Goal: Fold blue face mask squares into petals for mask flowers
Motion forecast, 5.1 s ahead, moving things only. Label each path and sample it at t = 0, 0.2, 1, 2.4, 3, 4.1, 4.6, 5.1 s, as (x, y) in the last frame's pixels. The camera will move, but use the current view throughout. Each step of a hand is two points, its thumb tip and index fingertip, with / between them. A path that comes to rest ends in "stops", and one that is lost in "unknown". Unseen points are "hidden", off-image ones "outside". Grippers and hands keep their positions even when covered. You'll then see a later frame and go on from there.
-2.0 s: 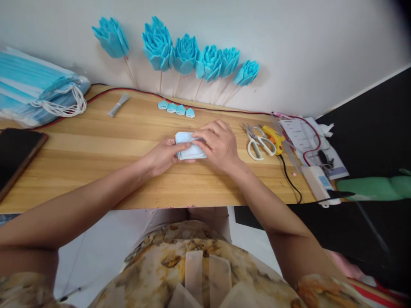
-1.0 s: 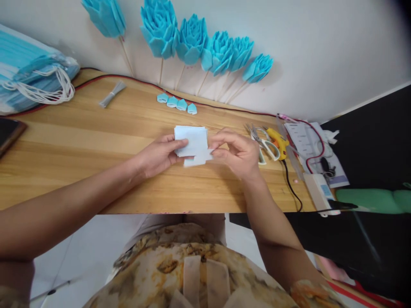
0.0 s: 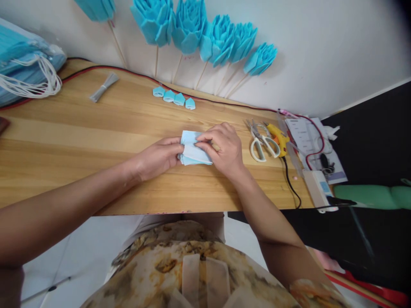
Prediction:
loose bunch of blue and white mask squares: (196, 155) (193, 153) (195, 154) (194, 154) (194, 155) (193, 156) (194, 156) (217, 174)
left hand: (193, 149)/(201, 146) (189, 143)/(196, 141) (192, 145)/(201, 142) (191, 137)/(203, 141) (188, 135)/(203, 135) (192, 141)/(201, 147) (191, 141)/(203, 143) (186, 134)/(201, 137)
right hand: (196, 142)/(195, 141) (202, 144)/(197, 143) (196, 143)/(193, 142) (197, 142)/(196, 143) (198, 144)/(199, 146) (195, 146)/(192, 143) (197, 144)/(197, 148) (211, 169)/(211, 159)

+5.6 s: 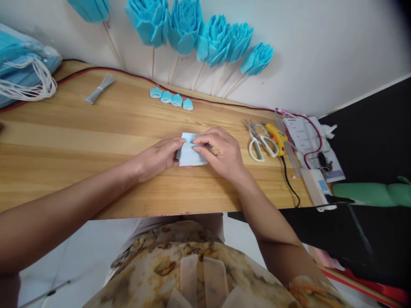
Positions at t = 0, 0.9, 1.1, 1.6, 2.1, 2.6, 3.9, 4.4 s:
loose bunch of blue and white mask squares: (193, 156) (193, 154) (192, 154) (191, 154) (248, 176) (188, 157) (193, 155) (203, 164)
left hand: (188, 138)/(199, 143) (186, 136)/(199, 143) (187, 136)/(199, 144) (185, 134)/(200, 139) (174, 123)/(192, 127) (191, 147)/(197, 141) (187, 140)/(199, 146) (180, 131)/(193, 133)
right hand: (195, 145)/(192, 145) (196, 143)/(194, 142) (196, 144)/(193, 141) (198, 144)/(195, 148) (235, 160)/(227, 150) (195, 149)/(189, 149) (200, 142)/(195, 145) (215, 160)/(210, 146)

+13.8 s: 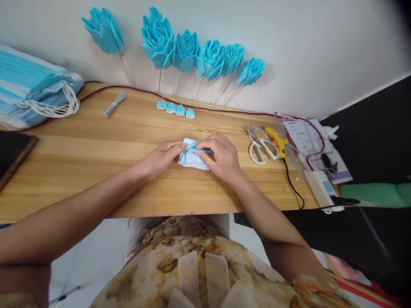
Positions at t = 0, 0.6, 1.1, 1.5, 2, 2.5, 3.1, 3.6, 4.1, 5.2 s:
right hand: (198, 150)/(195, 150) (197, 150)/(194, 147) (200, 150)/(196, 152) (200, 150)/(197, 152) (196, 151)/(193, 147) (201, 149)/(197, 153) (197, 158)/(193, 157) (196, 151)/(192, 142) (196, 151)/(195, 148) (194, 154)/(192, 147)

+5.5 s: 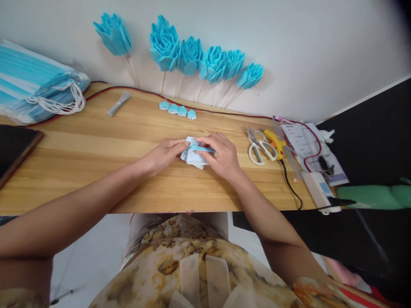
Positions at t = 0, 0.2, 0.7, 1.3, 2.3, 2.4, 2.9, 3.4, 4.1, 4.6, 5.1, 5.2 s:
loose bunch of blue and white mask squares: (196, 156) (197, 157) (215, 168) (197, 158) (197, 156) (197, 156) (197, 157) (197, 156) (197, 154) (200, 165) (198, 157) (199, 156)
right hand: (196, 150)/(193, 143) (198, 148)/(196, 148) (221, 165)/(216, 151) (195, 152)/(192, 150) (197, 150)/(198, 148) (197, 151)/(197, 145) (197, 150)/(198, 149) (196, 151)/(194, 145) (200, 151)/(201, 151) (201, 162)/(199, 159) (196, 151)/(195, 147) (196, 151)/(195, 145)

